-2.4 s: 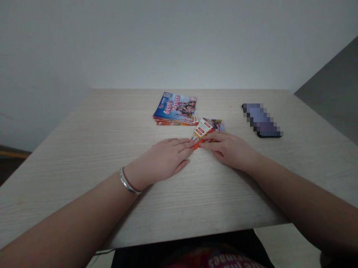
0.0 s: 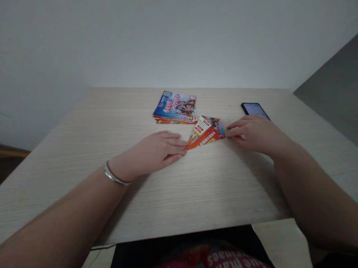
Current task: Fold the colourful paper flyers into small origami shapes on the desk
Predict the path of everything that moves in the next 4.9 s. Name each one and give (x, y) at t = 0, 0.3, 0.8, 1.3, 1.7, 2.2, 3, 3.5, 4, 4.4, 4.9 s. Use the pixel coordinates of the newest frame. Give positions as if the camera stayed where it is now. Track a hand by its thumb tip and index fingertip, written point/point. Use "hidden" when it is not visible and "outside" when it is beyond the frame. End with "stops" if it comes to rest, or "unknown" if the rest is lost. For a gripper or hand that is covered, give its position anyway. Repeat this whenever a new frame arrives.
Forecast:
orange and blue folded paper flyer: (205, 132) (203, 130) (202, 127) (198, 127) (198, 129) (198, 126) (195, 136) (202, 134) (204, 134) (194, 149) (195, 149)
left hand: (181, 156)/(186, 155) (185, 155)/(188, 153) (191, 147)/(186, 146) (193, 143)/(187, 146) (185, 140)/(179, 146) (177, 136)/(174, 141) (188, 140)/(185, 143) (176, 137)/(175, 139) (170, 128)/(172, 130) (187, 152)/(196, 143) (187, 157)/(193, 130)

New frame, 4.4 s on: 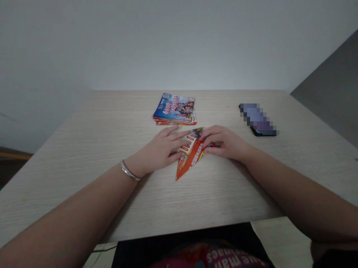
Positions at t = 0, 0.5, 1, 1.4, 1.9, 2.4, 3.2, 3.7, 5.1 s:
orange and blue folded paper flyer: (191, 150) (192, 151) (196, 150) (195, 140) (194, 135) stops
left hand: (185, 154)/(193, 145) (185, 158)/(190, 133) (183, 150)/(185, 138) (175, 145)/(172, 148) (179, 141)/(178, 140) (179, 141)/(178, 129) (180, 143)/(180, 146) (181, 143)/(179, 143) (184, 141)/(183, 130)
right hand: (201, 152)/(199, 148) (199, 156)/(197, 142) (214, 145)/(205, 148) (215, 142)/(210, 141) (207, 136)/(210, 141) (200, 143)/(201, 134) (204, 139)/(200, 135) (206, 144)/(203, 137) (204, 141)/(200, 137)

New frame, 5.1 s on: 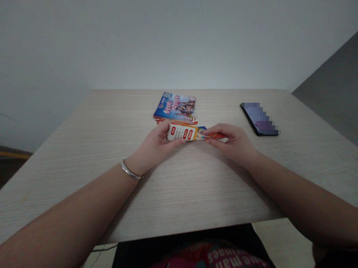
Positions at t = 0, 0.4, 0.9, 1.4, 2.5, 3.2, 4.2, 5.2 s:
orange and blue folded paper flyer: (196, 133) (195, 139) (196, 141) (196, 144) (192, 144) (197, 137) (199, 137) (198, 142)
left hand: (186, 140)/(185, 128) (186, 140)/(185, 129) (185, 143)/(191, 134) (187, 144)/(191, 141) (191, 144)/(193, 132) (196, 147)/(191, 136) (197, 129)/(195, 134) (200, 138)/(199, 139)
right hand: (206, 140)/(202, 136) (203, 150)/(198, 142) (205, 153)/(202, 151) (202, 150)/(199, 148) (194, 150)/(203, 145) (196, 140)/(207, 132) (195, 131)/(201, 130) (199, 133)/(199, 130)

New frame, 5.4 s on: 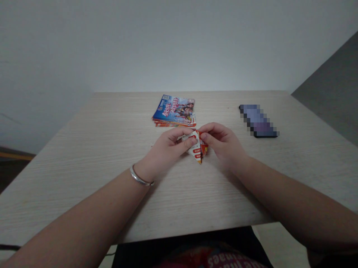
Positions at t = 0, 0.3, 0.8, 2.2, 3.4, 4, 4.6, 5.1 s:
orange and blue folded paper flyer: (198, 146) (199, 145) (201, 134) (194, 138) (199, 122) stops
left hand: (200, 140)/(198, 140) (200, 140)/(198, 124) (199, 135)/(192, 133) (201, 141)/(198, 139) (192, 137)/(197, 135) (194, 138)/(195, 139) (192, 138)/(193, 139) (192, 138)/(191, 140)
right hand: (198, 135)/(199, 134) (199, 133)/(200, 134) (207, 129)/(210, 134) (200, 138)/(200, 137) (203, 137)/(203, 134) (199, 138)/(202, 138) (201, 137)/(201, 138) (202, 136)/(202, 136)

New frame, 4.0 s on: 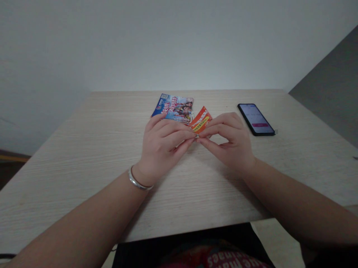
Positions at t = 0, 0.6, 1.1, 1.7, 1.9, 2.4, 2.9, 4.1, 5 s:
orange and blue folded paper flyer: (200, 124) (199, 124) (200, 124) (199, 122) (204, 122) (206, 126) (208, 123) (205, 122) (207, 127)
left hand: (193, 138)/(194, 139) (192, 138)/(192, 139) (191, 138)/(190, 139) (189, 134)/(187, 135) (186, 130)/(183, 132) (183, 133)/(184, 133) (189, 136)/(190, 134) (191, 135)/(189, 137) (194, 138)/(192, 138)
right hand: (199, 137)/(201, 138) (200, 137)/(200, 137) (201, 135)/(201, 136) (203, 135)/(204, 130) (209, 130)/(210, 109) (208, 125)/(211, 106) (206, 125)/(217, 99) (203, 131)/(212, 101) (207, 138)/(204, 139)

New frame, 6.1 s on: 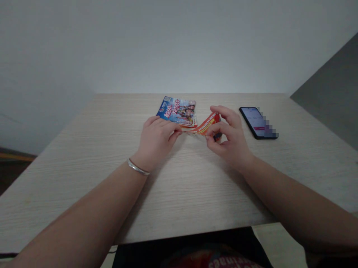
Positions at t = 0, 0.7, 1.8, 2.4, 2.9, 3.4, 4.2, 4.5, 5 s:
orange and blue folded paper flyer: (205, 127) (196, 128) (195, 136) (193, 133) (193, 130) (195, 133) (197, 138) (197, 140) (197, 136)
left hand: (181, 131)/(180, 133) (184, 130)/(183, 126) (187, 134)/(184, 115) (177, 122)/(175, 107) (185, 133)/(184, 119) (191, 140)/(199, 127) (195, 147)/(200, 125) (195, 147)/(202, 131) (196, 148)/(191, 118)
right hand: (210, 136)/(208, 136) (204, 138)/(203, 131) (205, 134)/(206, 130) (201, 147)/(200, 129) (200, 134)/(200, 124) (198, 137)/(196, 130) (200, 134)/(200, 130) (202, 133)/(204, 131) (212, 124)/(212, 125)

